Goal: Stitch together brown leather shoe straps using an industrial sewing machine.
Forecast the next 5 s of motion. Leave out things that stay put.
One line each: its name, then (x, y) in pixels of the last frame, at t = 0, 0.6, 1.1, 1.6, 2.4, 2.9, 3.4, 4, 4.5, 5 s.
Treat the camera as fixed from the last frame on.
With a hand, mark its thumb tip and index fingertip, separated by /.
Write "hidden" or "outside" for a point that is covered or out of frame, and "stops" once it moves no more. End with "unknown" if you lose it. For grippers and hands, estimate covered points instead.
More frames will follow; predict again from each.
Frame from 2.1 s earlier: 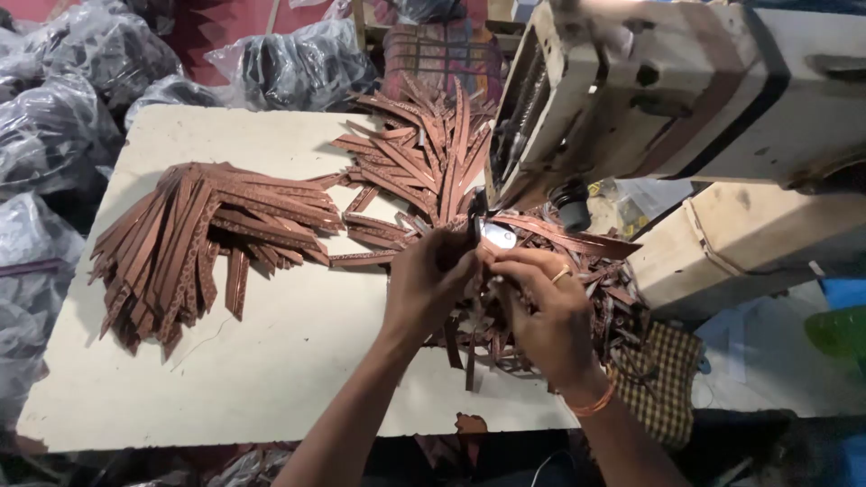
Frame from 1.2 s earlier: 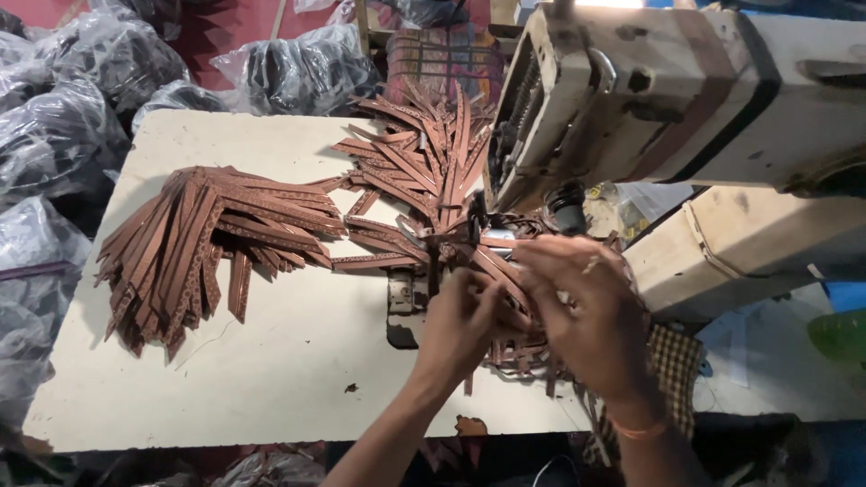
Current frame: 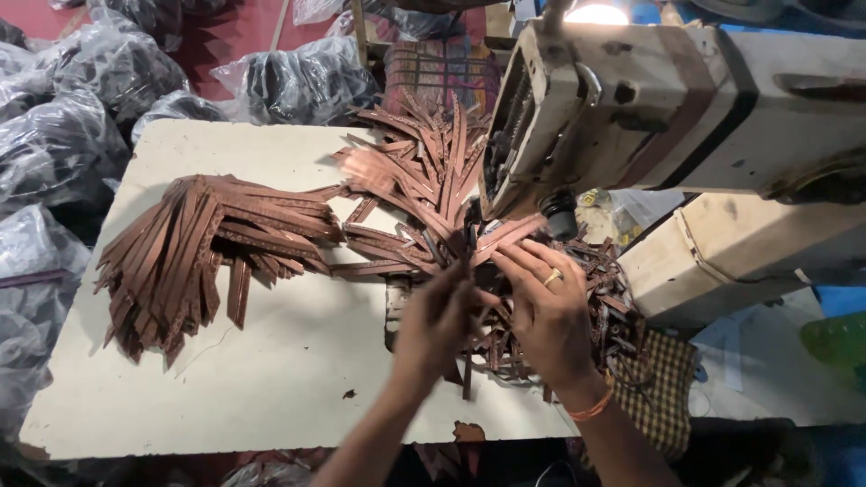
brown V-shaped leather strap: (471, 250) (449, 225) (437, 220) (432, 188) hidden hidden hidden hidden hidden hidden
brown V-shaped leather strap: hidden hidden hidden hidden hidden (228, 196) (487, 357) (506, 370) (484, 344) (506, 384)
thin brown and grey leather strip: hidden hidden hidden hidden (516, 340) (510, 360) (492, 392) (492, 360) (477, 361) (496, 357)
left hand: (472, 285)/(474, 259) (486, 274)/(474, 239) (449, 238)/(466, 244) (442, 211)/(445, 214) (297, 299)/(294, 293) (237, 215)/(216, 204) (465, 357)/(470, 345) (491, 363)/(493, 356) (468, 339)/(472, 330) (489, 379)/(493, 358)
right hand: (512, 272)/(486, 251) (532, 275)/(503, 238) unknown

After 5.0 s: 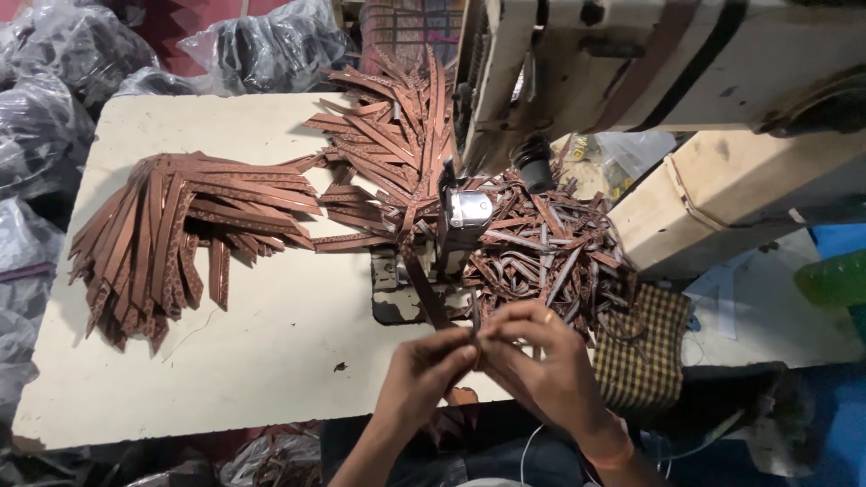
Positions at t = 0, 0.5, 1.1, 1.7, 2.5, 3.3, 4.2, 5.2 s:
brown V-shaped leather strap: (487, 361) (491, 374) (491, 375) (497, 375) (475, 332) (458, 242) (463, 244) (453, 236)
thin brown and grey leather strip: (476, 334) (482, 342) (482, 341) (487, 337) (464, 294) (450, 271) (455, 271) (450, 255)
left hand: (471, 356)/(475, 335) (477, 369)/(480, 350) (476, 367)/(473, 365) (486, 375)/(481, 366) (462, 327)/(454, 315) (450, 243)/(443, 234) (448, 239)/(440, 228) (455, 244)/(445, 225)
right hand: (486, 352)/(481, 339) (482, 331)/(475, 322) (480, 324)/(485, 295) (487, 313)/(493, 285) (480, 360)/(484, 314) (456, 266)/(451, 230) (468, 263)/(455, 226) (468, 261)/(459, 251)

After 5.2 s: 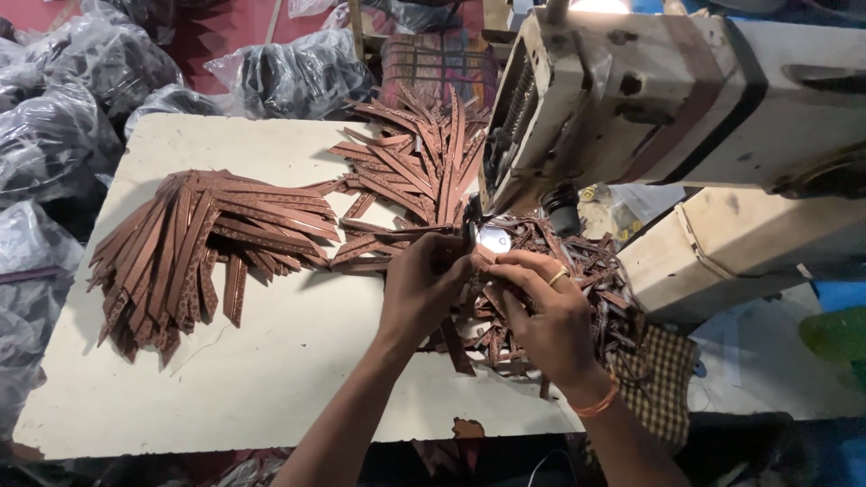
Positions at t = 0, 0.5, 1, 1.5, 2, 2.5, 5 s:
brown V-shaped leather strap: (479, 257) (481, 240) (482, 238) (482, 237) (475, 249) (480, 242) (444, 239)
left hand: (480, 265)/(468, 246) (476, 268)/(466, 234) (479, 260)/(465, 221) (478, 265)/(469, 222) (467, 272)/(464, 255) (460, 233)/(456, 233) (435, 235)/(411, 209)
right hand: (494, 282)/(487, 271) (499, 260)/(486, 246) (501, 260)/(484, 239) (501, 261)/(482, 239) (481, 284)/(477, 254) (489, 270)/(480, 250) unknown

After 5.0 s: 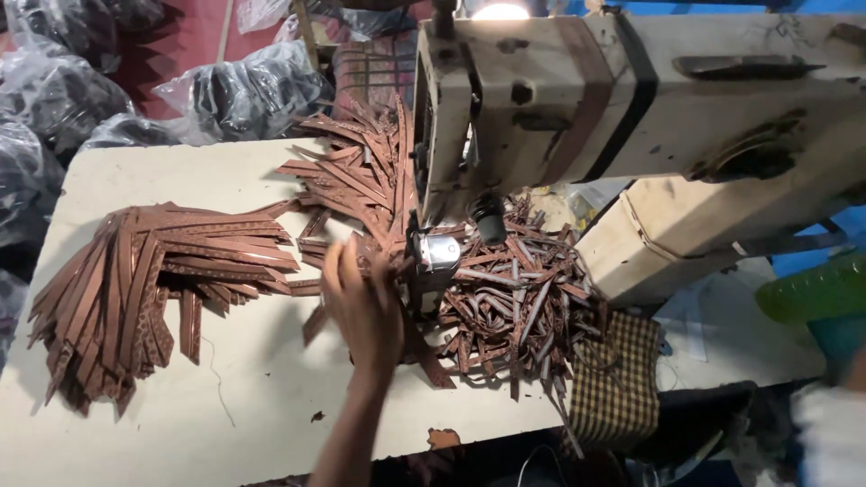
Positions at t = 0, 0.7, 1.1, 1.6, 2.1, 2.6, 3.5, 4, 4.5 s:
brown V-shaped leather strap: (379, 268) (372, 291) stops
brown V-shaped leather strap: hidden hidden (139, 253) (376, 379) (462, 392) (457, 391) (439, 362) (463, 410) (463, 418)
thin brown and grey leather strip: hidden (481, 319) (483, 361) (459, 364) (453, 397) (447, 397) (435, 388) (452, 375) (455, 384)
left hand: (387, 256)/(360, 232) (217, 284)/(198, 268) (145, 270)/(121, 265) (344, 375)/(358, 356) (447, 391)/(440, 366) (440, 384)/(442, 370) (419, 357)/(421, 337) (448, 408)/(451, 368) (454, 413)/(458, 397)

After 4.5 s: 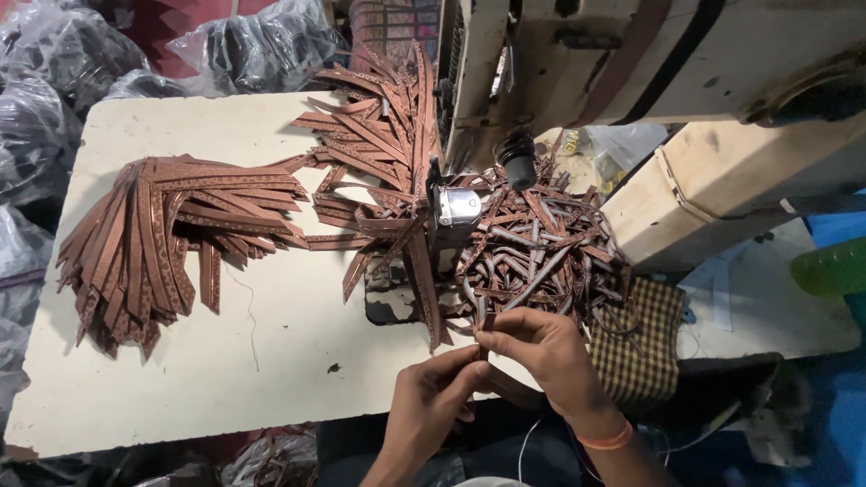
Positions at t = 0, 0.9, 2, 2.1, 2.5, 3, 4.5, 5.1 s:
brown V-shaped leather strap: (491, 375) (494, 374) (494, 367) (494, 365) (493, 368) (482, 305) (447, 246) (451, 249)
thin brown and grey leather strip: (484, 341) (490, 351) (485, 333) (485, 333) (482, 330) (468, 292) hidden hidden
left hand: (483, 369)/(486, 354) (476, 374)/(485, 352) (490, 367)/(483, 360) (488, 367)/(483, 359) (482, 363)/(476, 355) (474, 298)/(464, 282) (448, 239)/(445, 224) (448, 240)/(451, 224)
right hand: (486, 343)/(479, 331) (490, 334)/(496, 313) (486, 314)/(495, 292) (485, 313)/(495, 291) (487, 313)/(491, 292) (488, 325)/(482, 298) (447, 271)/(441, 269) (445, 263)/(445, 261)

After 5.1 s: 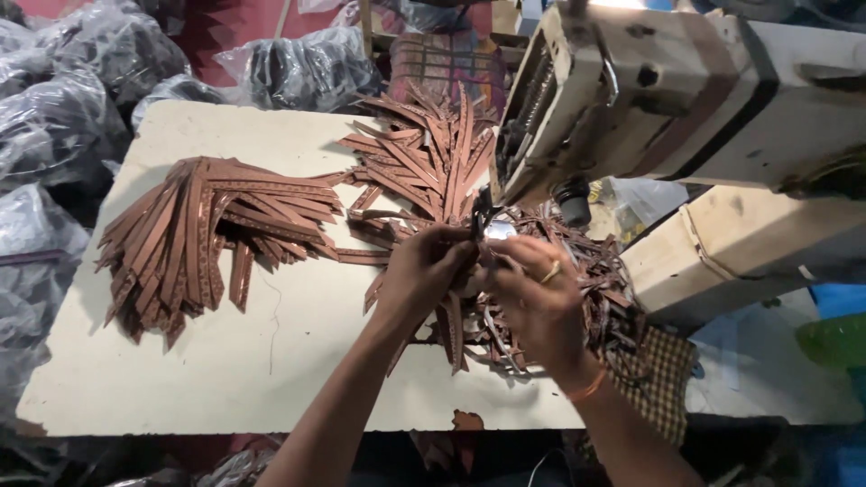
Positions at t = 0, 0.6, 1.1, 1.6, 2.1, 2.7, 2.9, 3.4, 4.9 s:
brown V-shaped leather strap: (483, 260) (489, 255) (485, 235) (485, 234) (489, 232) (480, 235) (481, 238) (485, 239) (424, 169)
left hand: (479, 251)/(480, 237) (487, 257)/(475, 239) (482, 254)/(470, 228) (478, 255)/(471, 220) (478, 256)/(474, 225) (457, 232)/(462, 242) (458, 235)/(467, 234) (484, 275)/(476, 243) (425, 174)/(417, 173)
right hand: (479, 272)/(481, 270) (482, 298)/(477, 303) (495, 254)/(486, 244) (498, 252)/(485, 239) (519, 248)/(505, 229) (493, 265)/(482, 248) (493, 261)/(480, 242) (510, 259)/(486, 239) unknown

